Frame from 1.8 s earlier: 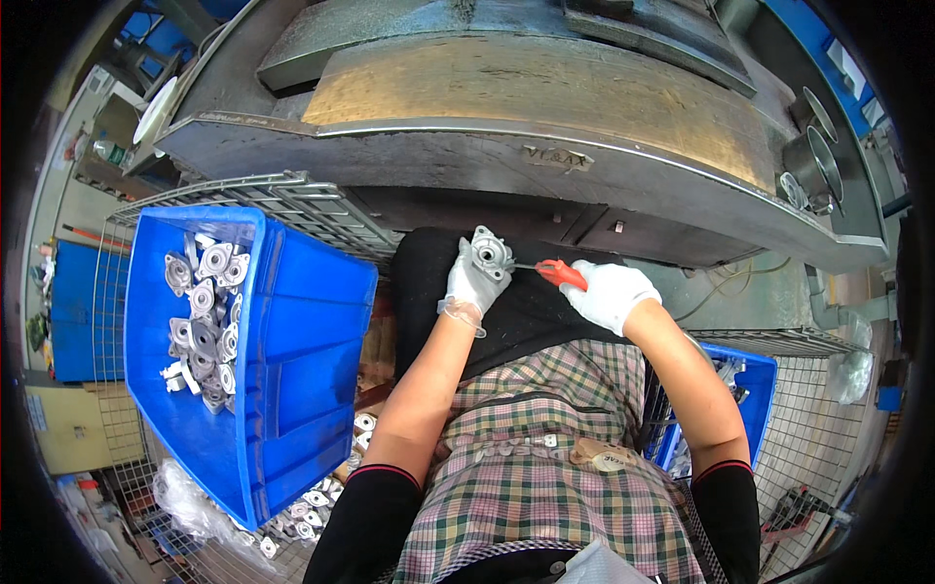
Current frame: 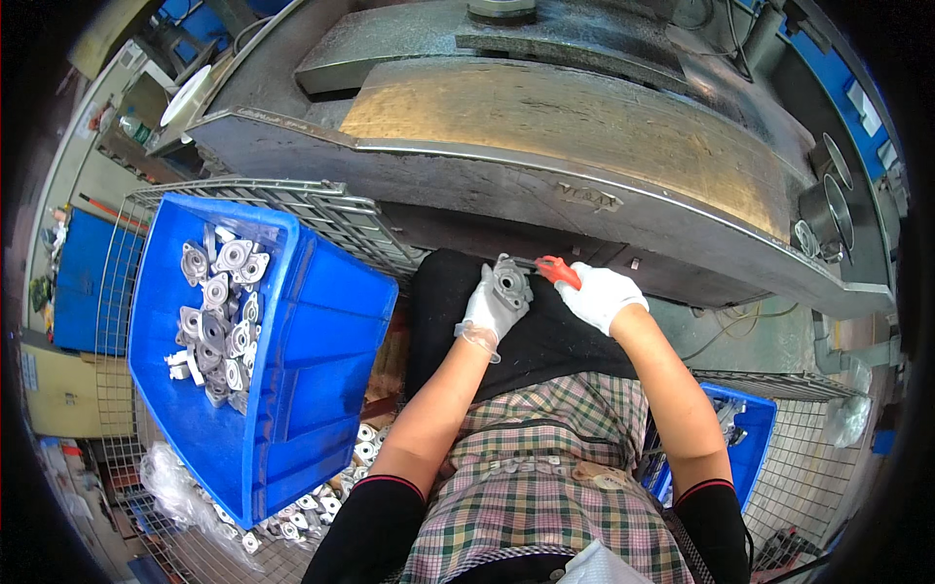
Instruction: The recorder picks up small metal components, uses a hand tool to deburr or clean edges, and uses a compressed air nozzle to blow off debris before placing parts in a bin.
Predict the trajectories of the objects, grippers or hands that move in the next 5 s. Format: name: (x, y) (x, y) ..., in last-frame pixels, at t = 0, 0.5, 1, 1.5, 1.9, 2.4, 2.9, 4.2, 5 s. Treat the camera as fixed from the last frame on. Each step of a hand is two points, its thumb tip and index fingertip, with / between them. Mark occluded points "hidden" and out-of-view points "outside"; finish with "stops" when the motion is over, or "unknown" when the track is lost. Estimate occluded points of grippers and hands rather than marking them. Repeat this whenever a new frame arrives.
red air blow gun: (558, 272) (570, 272) (555, 277) (563, 282) (579, 318) (675, 317) (844, 380) (835, 376) (835, 376)
oval metal flange casting: (508, 282) (509, 282) (505, 284) (498, 286) (508, 282) (506, 281) (560, 296) (727, 443) hidden
left hand: (488, 266)/(513, 256) (483, 265)/(510, 260) (481, 269)/(504, 264) (483, 279)/(503, 271) (483, 263)/(513, 261) (479, 261)/(517, 265) (539, 261)/(588, 283) (626, 241)/(640, 215) (284, 408)/(282, 387)
right hand: (561, 284)/(576, 283) (572, 286)/(586, 284) (556, 291)/(571, 289) (564, 296)/(578, 294) (579, 335)/(592, 331) (658, 338)/(667, 327) (833, 374)/(841, 376) (760, 430)/(761, 425) (554, 44)/(549, 34)

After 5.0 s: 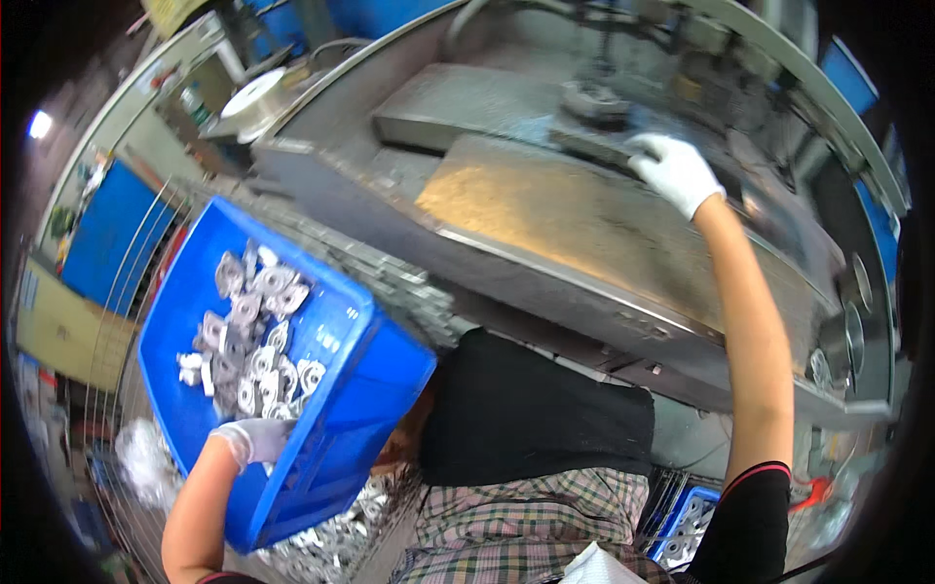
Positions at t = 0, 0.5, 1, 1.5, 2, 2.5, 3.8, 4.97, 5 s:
oval metal flange casting: (595, 96) (605, 99) (659, 165) (695, 284) (696, 284) (694, 286) (706, 286) (686, 291) (691, 298)
oval metal flange casting: hidden hidden (298, 461) (314, 234) (608, 218) (594, 233) (600, 103) (614, 112) (614, 112)
left hand: (299, 445)/(298, 422) (337, 474)/(333, 468) (305, 468)/(302, 456) (306, 247)/(292, 202) (597, 226)/(585, 195) (560, 259)/(552, 234) (556, 100)/(568, 96) (679, 294)/(678, 255) (684, 304)/(681, 259)
right hand: (637, 161)/(633, 147) (630, 104)/(629, 96) (695, 188)/(689, 170) (723, 307)/(720, 291) (732, 297)/(723, 288) (721, 304)/(718, 294) (728, 300)/(726, 293) (706, 325)/(712, 305) (699, 338)/(706, 315)

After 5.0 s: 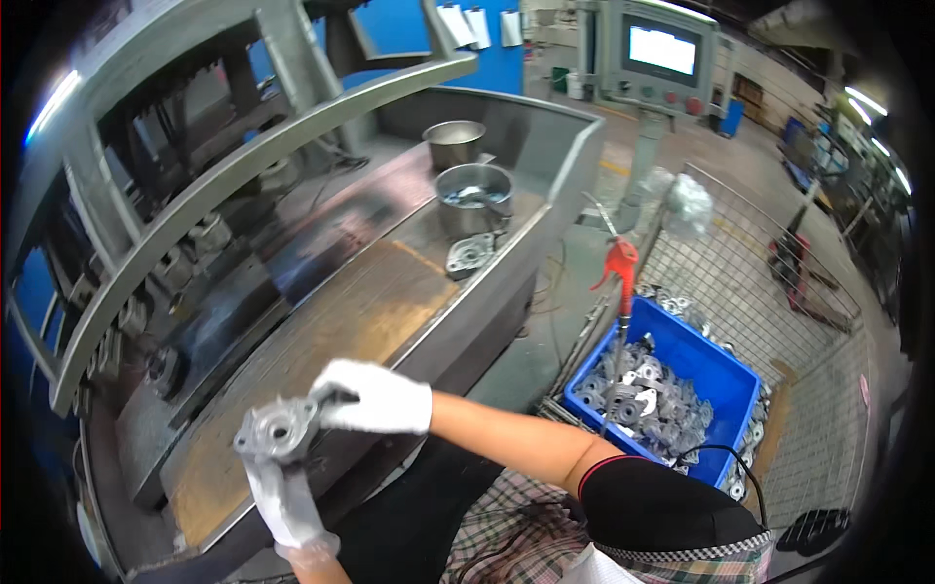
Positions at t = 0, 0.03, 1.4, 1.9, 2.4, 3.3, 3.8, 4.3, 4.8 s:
red air blow gun: (621, 264) (621, 264) (445, 471) (427, 479) (427, 473) (390, 478) (391, 475) (390, 479) (385, 486)
oval metal flange casting: (279, 431) (283, 434) (374, 498) (368, 508) (370, 505) (371, 503) (371, 504) (372, 504) (376, 495)
left hand: (268, 450)/(262, 409) (263, 464)/(261, 413) (362, 514)/(359, 508) (347, 506)/(357, 504) (348, 506)/(357, 497) (343, 506)/(357, 493) (344, 507)/(357, 493) (345, 508)/(357, 492) (391, 501)/(369, 490)
right hand: (327, 414)/(321, 392) (331, 430)/(324, 405) (448, 486)/(458, 480) (434, 485)/(449, 481) (434, 480)/(450, 476) (396, 486)/(414, 483) (397, 483)/(415, 479) (397, 489)/(414, 482) (394, 493)/(406, 480)

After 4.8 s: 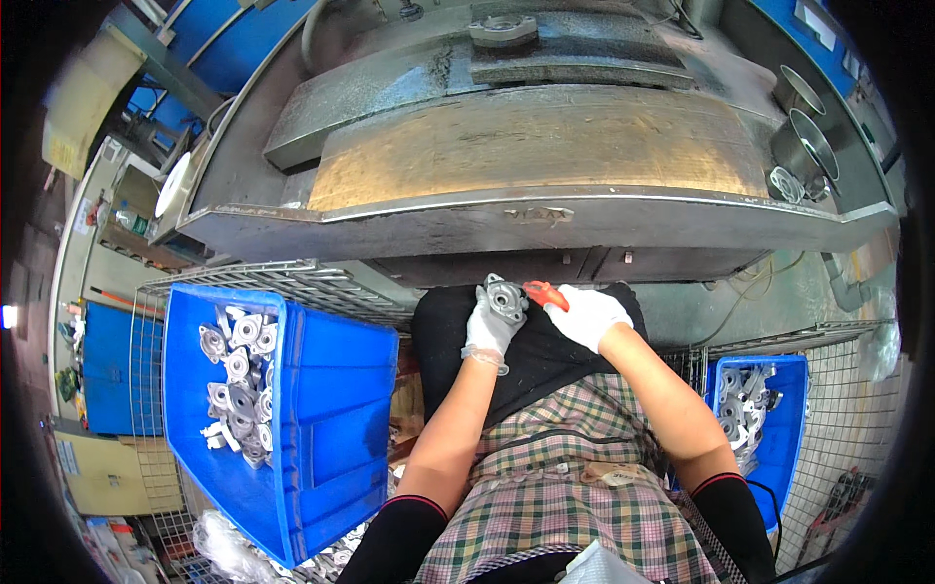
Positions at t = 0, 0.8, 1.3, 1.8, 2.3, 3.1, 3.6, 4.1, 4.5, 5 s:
red air blow gun: (545, 295) (543, 302) (563, 326) (570, 320) (559, 327) (846, 312) stops
oval metal flange casting: (504, 298) (499, 299) (498, 299) (498, 298) (499, 298) (490, 134) (503, 148) (513, 146) (500, 147) (503, 148)
dark-handled brush: (823, 169) (823, 169) (823, 169) (823, 169) (823, 169) (823, 169) (823, 152) (826, 157) (833, 144) (833, 150)
left hand: (511, 313)/(502, 289) (513, 304)/(518, 290) (472, 286)/(502, 281) (472, 286)/(500, 279) (476, 285)/(504, 278) (504, 158)/(492, 104) (518, 157)/(502, 115) (524, 154)/(506, 118) (511, 155)/(495, 117) (515, 155)/(498, 119)
right hand: (548, 307)/(562, 305) (548, 316)/(562, 314) (572, 339)/(588, 334) (578, 333)/(593, 328) (572, 341)/(588, 337) (846, 307)/(856, 308) (829, 167)/(830, 158) (842, 161)/(841, 160) (834, 146)/(832, 145) (851, 180)/(850, 171)

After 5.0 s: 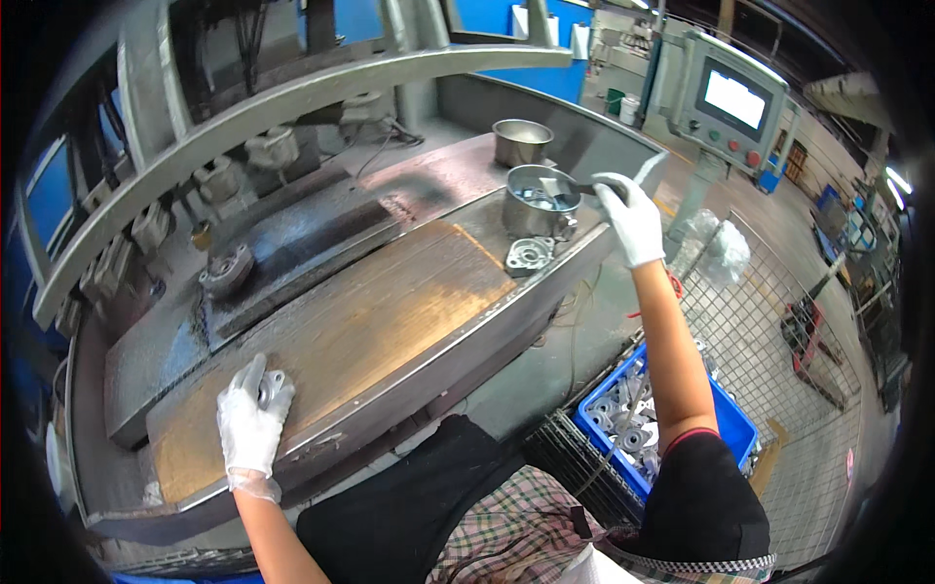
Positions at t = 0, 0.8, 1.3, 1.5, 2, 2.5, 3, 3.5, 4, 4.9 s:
oval metal flange casting: (273, 388) (281, 381) (283, 378) (282, 382) (285, 381) (287, 379) (290, 377) (290, 395) (283, 380) (281, 378)
dark-handled brush: (567, 187) (332, 143) (292, 176) (295, 204) (286, 234) (279, 264) (240, 275) (176, 332) (306, 249) (561, 213)
left hand: (284, 391)/(259, 362) (297, 389)/(268, 359) (296, 385)/(267, 357) (297, 386)/(267, 358) (298, 386)/(270, 360) (298, 384)/(272, 363) (293, 378)/(270, 361) (293, 389)/(272, 378) (299, 384)/(269, 355) (289, 385)/(265, 347)
right hand: (602, 191)/(598, 183) (370, 127)/(363, 123) (332, 165)/(337, 150) (338, 185)/(338, 175) (297, 212)/(306, 197) (286, 233)/(298, 221) (248, 265)/(256, 257) (178, 331)/(190, 319) (327, 247)/(328, 238) (634, 226)/(628, 212)

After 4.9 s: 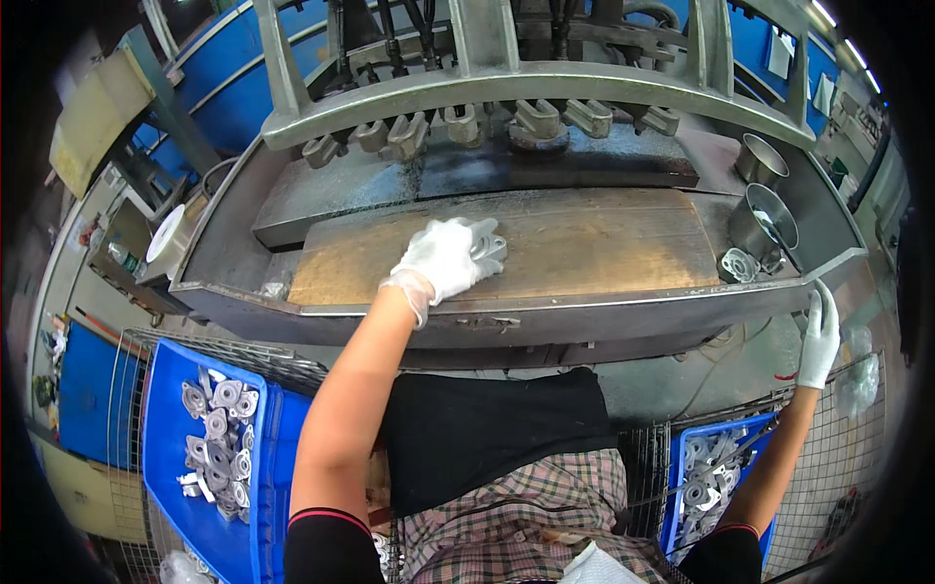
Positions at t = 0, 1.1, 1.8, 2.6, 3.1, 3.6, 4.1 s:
red air blow gun: (792, 378) (821, 367) (535, 412) (528, 407) (526, 408) (513, 400) (510, 380)
oval metal flange casting: (488, 248) (489, 383) (479, 386) stops
left hand: (494, 257)/(487, 216) (459, 357)/(505, 361) (453, 372)/(479, 368) stops
right hand: (818, 300)/(819, 285) (819, 380)/(819, 372) (537, 424)/(551, 412) (534, 420)/(550, 408) (532, 421)/(549, 410) (517, 413)/(535, 404) (514, 391)/(531, 385)

